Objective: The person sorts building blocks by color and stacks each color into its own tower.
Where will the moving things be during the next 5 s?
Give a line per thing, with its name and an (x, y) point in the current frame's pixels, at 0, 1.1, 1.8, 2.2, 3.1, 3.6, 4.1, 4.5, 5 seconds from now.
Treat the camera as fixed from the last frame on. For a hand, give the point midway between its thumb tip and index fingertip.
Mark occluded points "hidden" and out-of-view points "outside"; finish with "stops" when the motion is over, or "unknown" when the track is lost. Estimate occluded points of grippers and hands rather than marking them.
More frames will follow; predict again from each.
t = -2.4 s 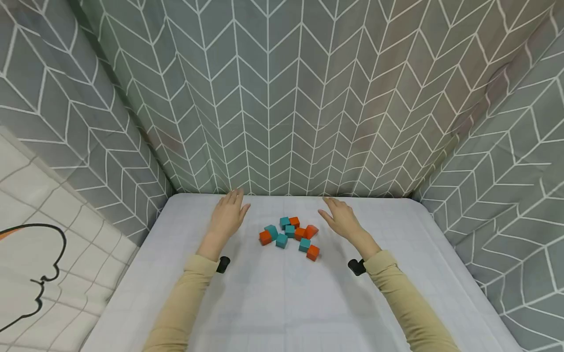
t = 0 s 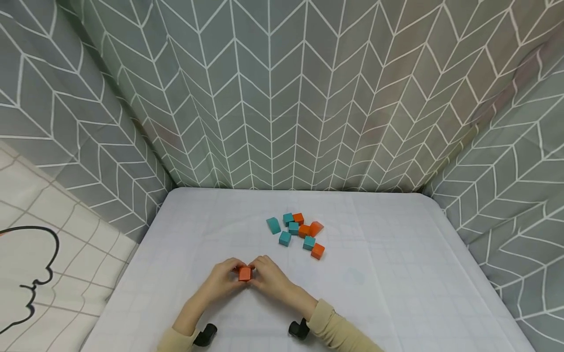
orange cube: (245, 274) (243, 278) (244, 280) (243, 280) (242, 285) (242, 285) stops
orange cube: (299, 218) (299, 218) (299, 218) (299, 218) (298, 222) (298, 221) (304, 196) (276, 239) (255, 278)
left hand: (244, 279) (243, 285) (243, 285) (242, 287) (243, 291) stops
right hand: (244, 278) (243, 281) (286, 195) (294, 216) (297, 226) (296, 226) (301, 204) (274, 244) (251, 286)

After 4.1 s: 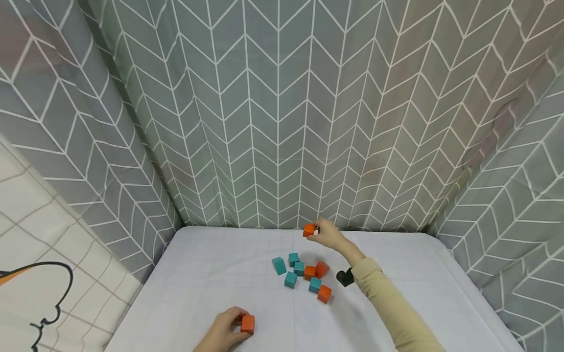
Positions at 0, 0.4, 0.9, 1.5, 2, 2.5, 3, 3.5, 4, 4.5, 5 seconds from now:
orange cube: (309, 230) (283, 273) (261, 315) (259, 323) stops
right hand: (306, 237) (280, 278) (257, 323) (253, 331) (249, 332) (249, 331) (246, 313) (273, 258) (296, 263) (311, 284) (321, 299)

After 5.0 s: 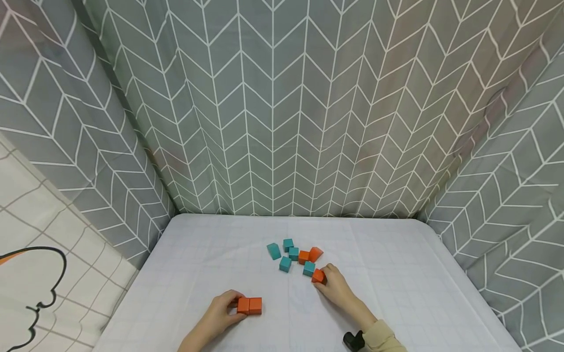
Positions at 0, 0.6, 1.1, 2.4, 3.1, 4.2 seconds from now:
orange cube: (318, 277) (318, 276) (322, 264) (273, 239) (249, 287) (242, 302)
right hand: (315, 283) (315, 283) (319, 270) (269, 246) (244, 296) (240, 312)

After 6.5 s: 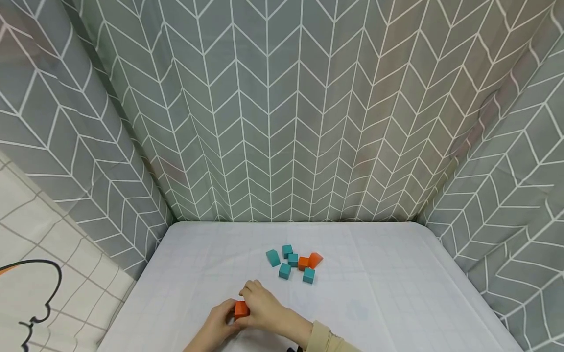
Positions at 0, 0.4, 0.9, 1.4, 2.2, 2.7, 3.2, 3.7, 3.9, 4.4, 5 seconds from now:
orange cube: (303, 263) (303, 263) hidden hidden (301, 262) (301, 262) (301, 262) (303, 260) (305, 254) (302, 242) (284, 254)
right hand: (233, 314) (240, 279) (272, 256) (291, 258) (298, 270) (298, 270) (299, 270) (301, 266) (303, 259) (298, 246) (279, 259)

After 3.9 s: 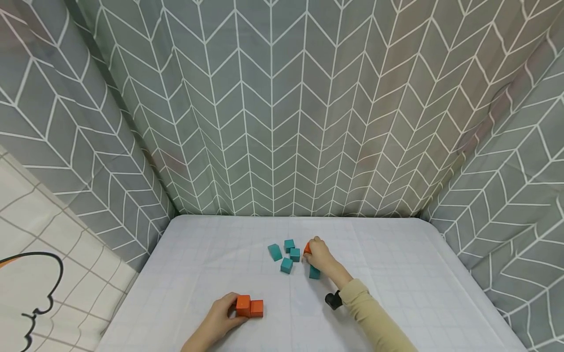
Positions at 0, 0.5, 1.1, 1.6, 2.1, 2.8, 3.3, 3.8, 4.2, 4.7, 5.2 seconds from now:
orange cube: (308, 249) (304, 238) (286, 250) (272, 274) (264, 292) (259, 302) stops
right hand: (305, 254) (300, 241) (281, 254) (267, 280) (258, 299) (253, 312) (253, 312) (253, 313) (254, 312) (253, 311) (252, 302)

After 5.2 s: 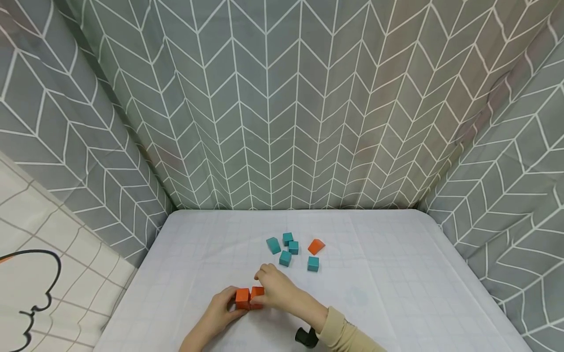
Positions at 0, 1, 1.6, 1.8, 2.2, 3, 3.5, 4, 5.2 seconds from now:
orange triangular block: (316, 246) (316, 246) (316, 246) (316, 246) (316, 246) (316, 247) (319, 249) (319, 247) (269, 254)
right hand: (251, 296) (252, 303) (264, 259) (276, 236) (299, 230) (313, 248) (316, 253) (318, 253) (268, 254)

